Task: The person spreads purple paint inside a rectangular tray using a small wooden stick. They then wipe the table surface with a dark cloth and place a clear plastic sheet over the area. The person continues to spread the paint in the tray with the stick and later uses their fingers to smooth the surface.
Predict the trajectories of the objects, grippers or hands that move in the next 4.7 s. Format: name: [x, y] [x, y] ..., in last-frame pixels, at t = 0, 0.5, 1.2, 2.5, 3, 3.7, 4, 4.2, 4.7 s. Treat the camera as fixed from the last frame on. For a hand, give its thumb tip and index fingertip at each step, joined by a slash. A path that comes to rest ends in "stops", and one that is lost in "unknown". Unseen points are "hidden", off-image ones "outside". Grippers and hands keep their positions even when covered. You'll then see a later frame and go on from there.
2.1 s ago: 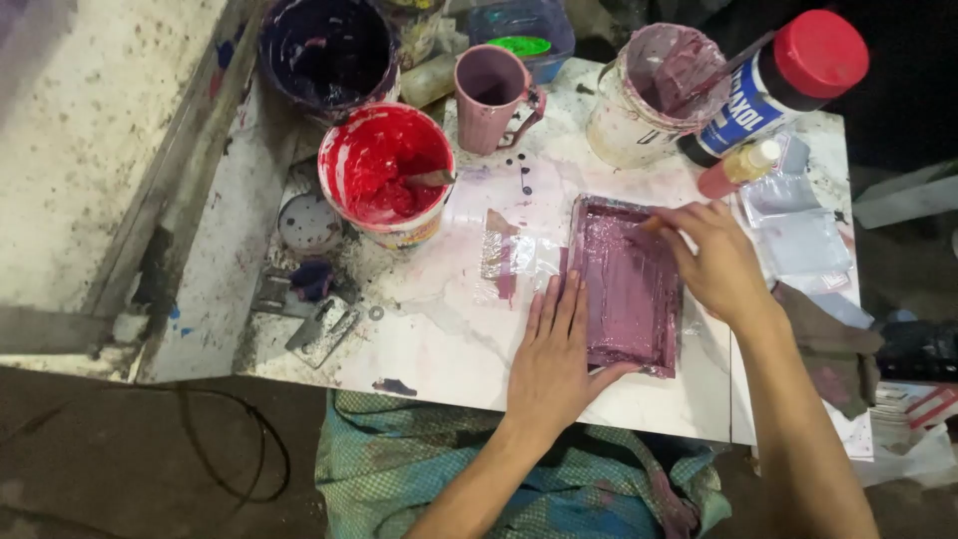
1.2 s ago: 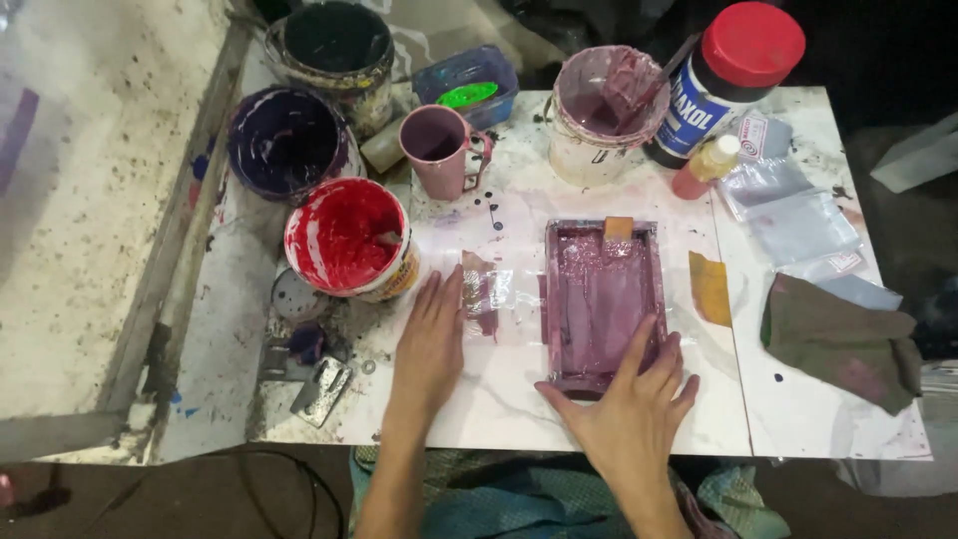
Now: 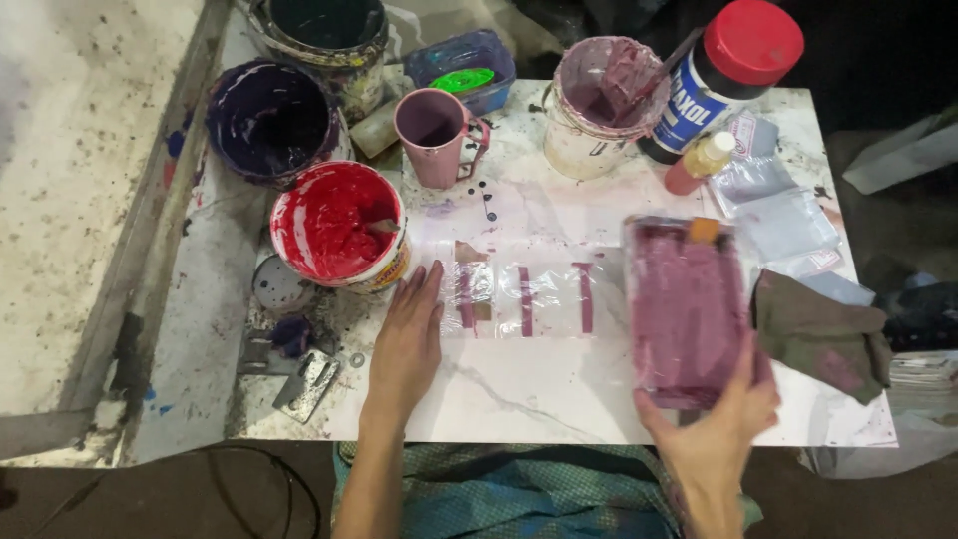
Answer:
rectangular tray with purple paint: [689, 311] [637, 299] [650, 294] [642, 301] stops
small wooden stick squeegee: [702, 238] [702, 238] [702, 238] [702, 238] [666, 232] [662, 246] [654, 264] [660, 304] [641, 313]
left hand: [436, 308]/[440, 267] [437, 307]/[440, 270] [433, 308]/[438, 270] [448, 312]/[445, 275] [653, 386]/[606, 315] stops
right hand: [636, 396]/[753, 332] [588, 375]/[691, 309] [614, 376]/[711, 309] [658, 337]/[716, 288] [666, 249]/[665, 236] [650, 262]/[640, 249] [671, 295]/[635, 274] [665, 341]/[646, 320] [670, 351]/[652, 334]

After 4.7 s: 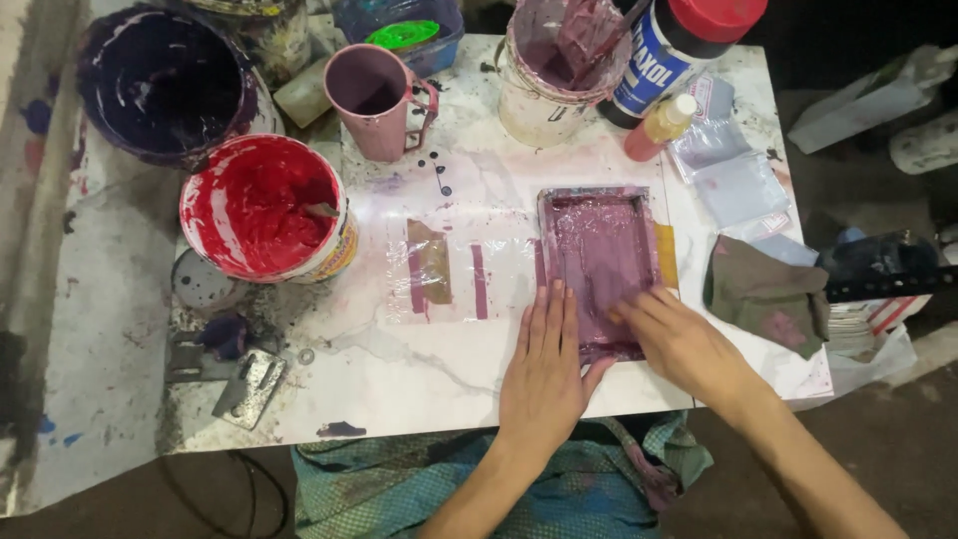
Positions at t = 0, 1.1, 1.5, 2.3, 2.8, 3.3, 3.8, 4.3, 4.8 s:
small wooden stick squeegee: [614, 313] [598, 262] [617, 248] [595, 276] [606, 244] [641, 307] [625, 209] stops
left hand: [615, 358]/[570, 292] [616, 359]/[570, 291] [617, 359]/[572, 292] [615, 358]/[570, 291] [618, 359]/[578, 294] [618, 359]/[578, 294] [619, 362]/[574, 293] [610, 364]/[569, 294] [550, 349]/[538, 297]
right hand: [633, 325]/[615, 309] [614, 271]/[587, 260] [628, 261]/[618, 240] [617, 286]/[596, 271] [615, 253]/[600, 240] [642, 308]/[634, 298] [628, 217]/[619, 197] [654, 257]/[686, 203] [626, 231]/[634, 195]

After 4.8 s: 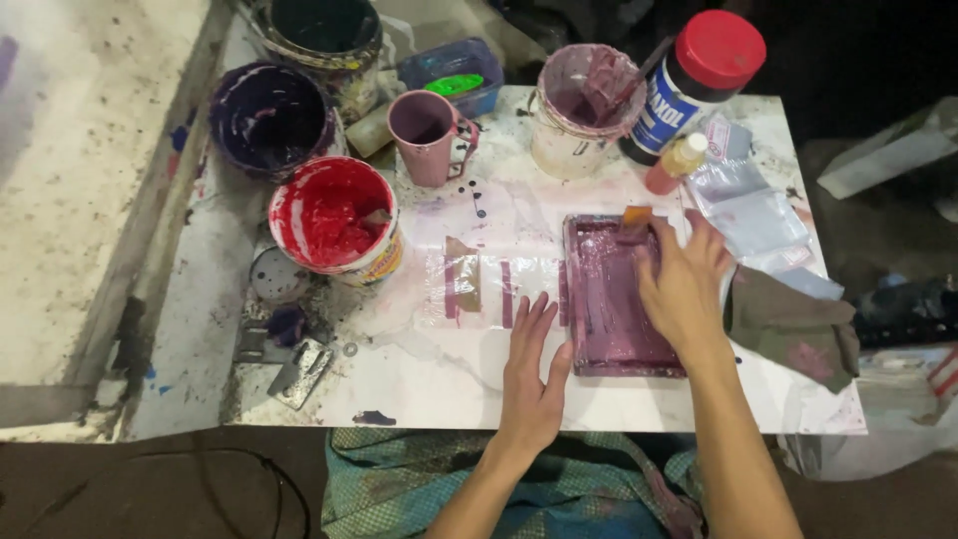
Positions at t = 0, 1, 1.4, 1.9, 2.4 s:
rectangular tray with purple paint: [626, 295] [640, 295] [650, 182] [587, 96] [595, 102]
clear plastic sheet with purple stripes: [515, 289] [523, 293] [533, 292] stops
left hand: [566, 345]/[558, 303] [421, 300]/[430, 266] [423, 299]/[431, 266] [431, 299]/[436, 268] [430, 293]/[426, 258]
right hand: [642, 249]/[651, 218] [607, 361]/[697, 306] [604, 270]/[725, 184] [531, 176]/[615, 114] [643, 278]/[644, 264]

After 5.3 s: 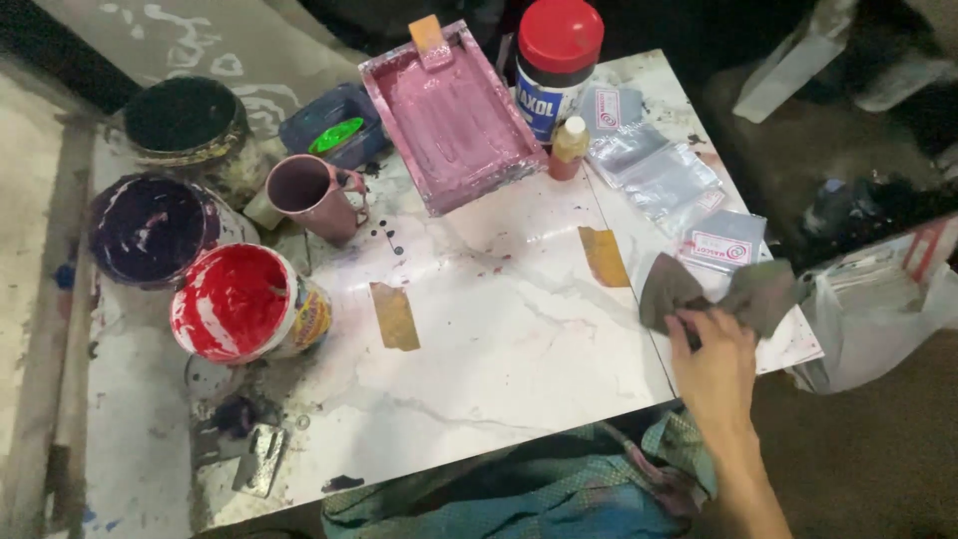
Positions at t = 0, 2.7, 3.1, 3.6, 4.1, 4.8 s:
dark olive cloth: [716, 298] [535, 443] [605, 447] [708, 310] stops
left hand: [224, 496]/[275, 383] [464, 452]/[488, 396] [506, 478]/[483, 411] [408, 414]/[423, 380] [394, 405]/[416, 385] [398, 406]/[417, 387]
right hand: [666, 315]/[674, 315] [531, 437]/[521, 387] [632, 424]/[608, 392] [726, 343]/[721, 275] [664, 213]/[663, 209] [643, 211]/[660, 180]

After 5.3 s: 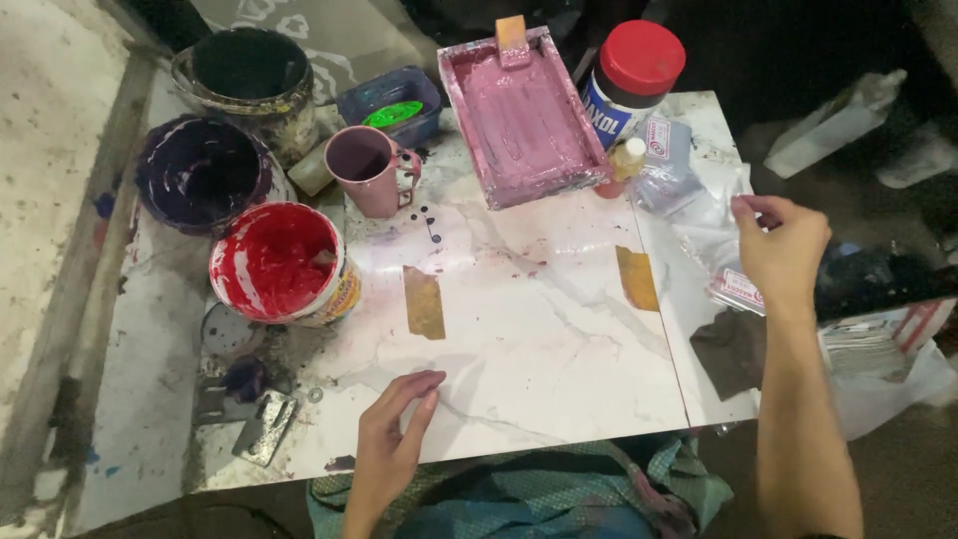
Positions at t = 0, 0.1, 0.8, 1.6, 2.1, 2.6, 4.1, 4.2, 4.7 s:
blank clear plastic sheet: [716, 222] [718, 210] [704, 224] [736, 266] [854, 324] [867, 421] [536, 339] [535, 320] [503, 314]
stack of clear plastic bags: [698, 217] [698, 217] [698, 217] [713, 223] [738, 172] [711, 206] [697, 218] stops
left hand: [433, 395]/[446, 382] [433, 395]/[446, 381] [435, 399]/[449, 385] [688, 265]/[692, 230] [716, 170]/[730, 130] [670, 214]/[700, 180] [447, 315]/[444, 291] [443, 307]/[442, 286] [385, 332]/[409, 337]
right hand: [734, 206]/[736, 209] [747, 199]/[750, 201] [744, 211]/[768, 233] [725, 260]/[750, 265] [827, 328]/[887, 321] [908, 439]/[913, 438] [626, 364]/[621, 355] [646, 337]/[641, 327] [578, 370]/[571, 363]

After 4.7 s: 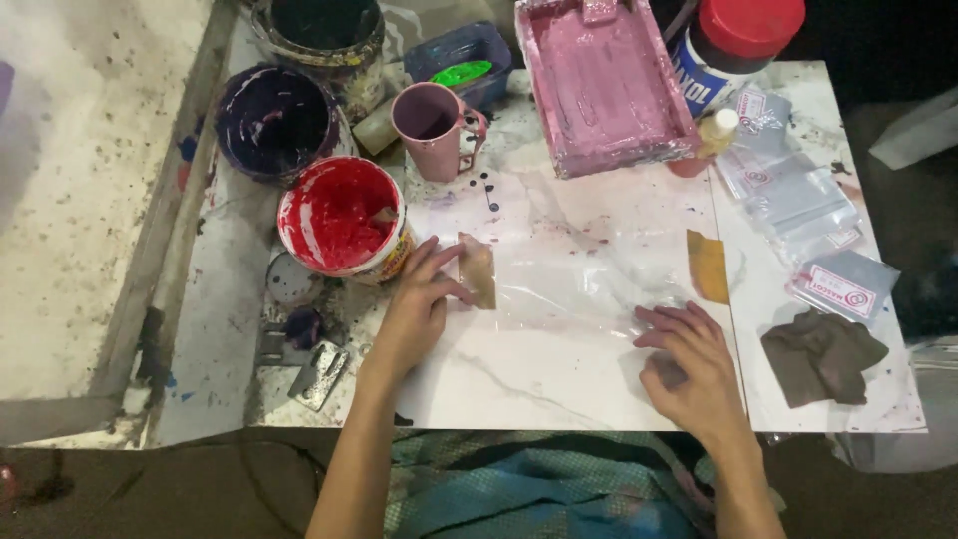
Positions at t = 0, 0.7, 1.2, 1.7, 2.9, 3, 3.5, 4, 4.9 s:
dark olive cloth: [822, 356] [822, 356] [711, 386] [650, 267] [607, 324] [613, 324] [597, 297] [586, 212] [554, 244]
blank clear plastic sheet: [566, 289] [578, 309] [523, 342] hidden [466, 397] [466, 393] [463, 384] [468, 389] [452, 394]
left hand: [443, 296]/[467, 303] [484, 318]/[478, 285] [410, 373]/[415, 362] unknown
right hand: [641, 356]/[635, 348] [685, 327]/[686, 310] [676, 411]/[705, 378] [608, 290]/[643, 234] [553, 353]/[588, 270] [564, 359]/[598, 275] [542, 347]/[583, 254] [545, 248]/[577, 190] [506, 292]/[541, 207]

